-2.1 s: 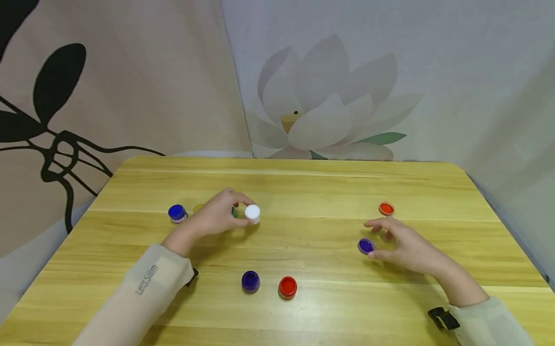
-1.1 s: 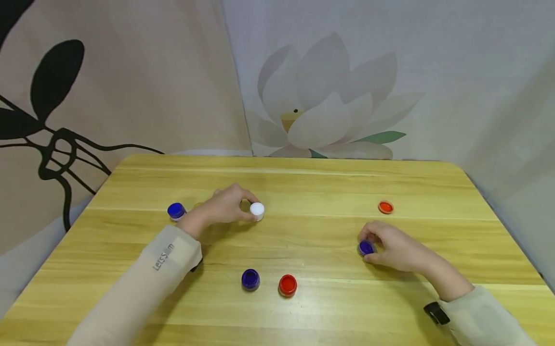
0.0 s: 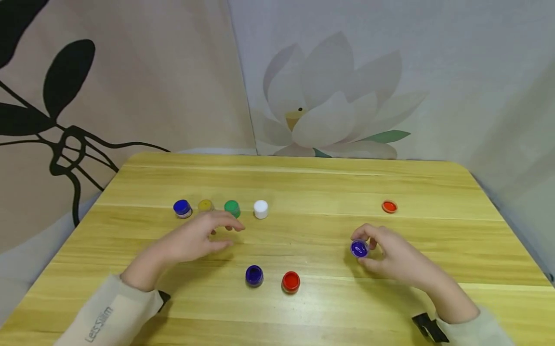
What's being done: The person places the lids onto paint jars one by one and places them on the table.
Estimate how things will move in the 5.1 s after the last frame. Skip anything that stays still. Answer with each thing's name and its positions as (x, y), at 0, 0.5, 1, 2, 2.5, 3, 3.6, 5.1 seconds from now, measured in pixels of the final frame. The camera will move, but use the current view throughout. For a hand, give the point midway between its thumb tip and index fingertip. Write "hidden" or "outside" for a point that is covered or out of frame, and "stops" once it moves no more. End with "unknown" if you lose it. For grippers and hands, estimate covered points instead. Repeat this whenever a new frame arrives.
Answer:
purple paint jar: (254, 276) (254, 276) (254, 275) (277, 279) (287, 284) (294, 280) (297, 286) (302, 292)
purple jar lid: (359, 249) (345, 253) (332, 260) (314, 267) (310, 276) (309, 271) (305, 280) (307, 288)
left hand: (235, 236) (248, 272) (251, 278) (274, 283) (284, 288) (290, 285) (295, 291) (301, 295)
right hand: (351, 252) (337, 257) (323, 264) (302, 269) (296, 278) (298, 271) (294, 281) (296, 293)

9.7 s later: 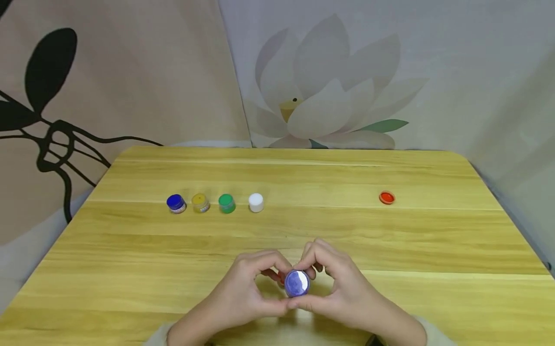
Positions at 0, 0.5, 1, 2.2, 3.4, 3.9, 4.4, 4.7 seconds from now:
purple paint jar: (296, 284) (295, 284) (293, 279) (289, 206) stops
purple jar lid: (297, 283) (297, 282) (294, 278) (290, 202) stops
red jar lid: (387, 198) (387, 198) (387, 198) (387, 198) (389, 199) (389, 202) (393, 207) (390, 210)
left hand: (290, 292) (289, 291) (289, 285) (285, 208) (283, 207) (269, 211) (266, 247) (270, 260)
right hand: (288, 291) (284, 288) (282, 283) (379, 194) (380, 197) (380, 203) (383, 208) (380, 211)

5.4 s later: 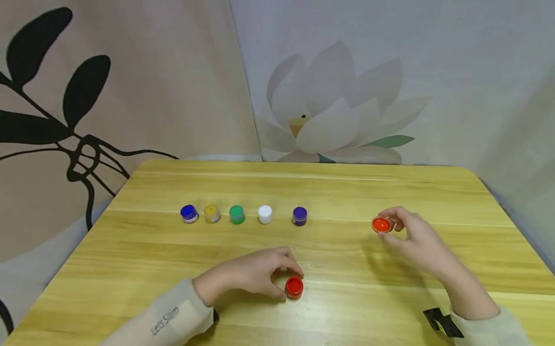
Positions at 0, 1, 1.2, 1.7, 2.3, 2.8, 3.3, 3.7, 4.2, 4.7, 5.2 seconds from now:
red paint jar: (294, 287) (295, 284) (294, 282) (299, 280) (305, 282) (308, 284) (312, 294) (312, 293) (313, 294) (316, 301) (315, 296)
red jar lid: (382, 225) (341, 256) (335, 264) (321, 273) (317, 274) (314, 279) (315, 291) (317, 291) (318, 292) (319, 300) (320, 294)
left hand: (289, 288) (292, 290) (292, 287) (295, 287) (303, 287) (306, 289) (310, 296) (310, 298) (311, 298) (313, 303) (312, 297)
right hand: (372, 226) (332, 259) (325, 268) (312, 277) (306, 275) (302, 281) (304, 292) (302, 299) (304, 299) (307, 302) (306, 303)

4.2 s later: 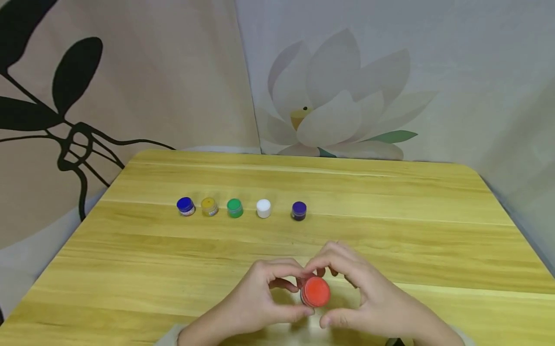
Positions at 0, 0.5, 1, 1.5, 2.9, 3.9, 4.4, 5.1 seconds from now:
red paint jar: (313, 293) (316, 301) (315, 296) (318, 303) (317, 299) (313, 299) (318, 268) (328, 230)
red jar lid: (317, 291) (319, 300) (320, 294) (322, 300) (321, 297) (316, 298) (323, 265) (331, 228)
left hand: (310, 297) (313, 302) (312, 296) (315, 302) (314, 299) (312, 303) (316, 271) (324, 234)
right hand: (304, 298) (307, 302) (306, 302) (313, 300) (307, 304) (300, 303) (304, 270) (318, 230)

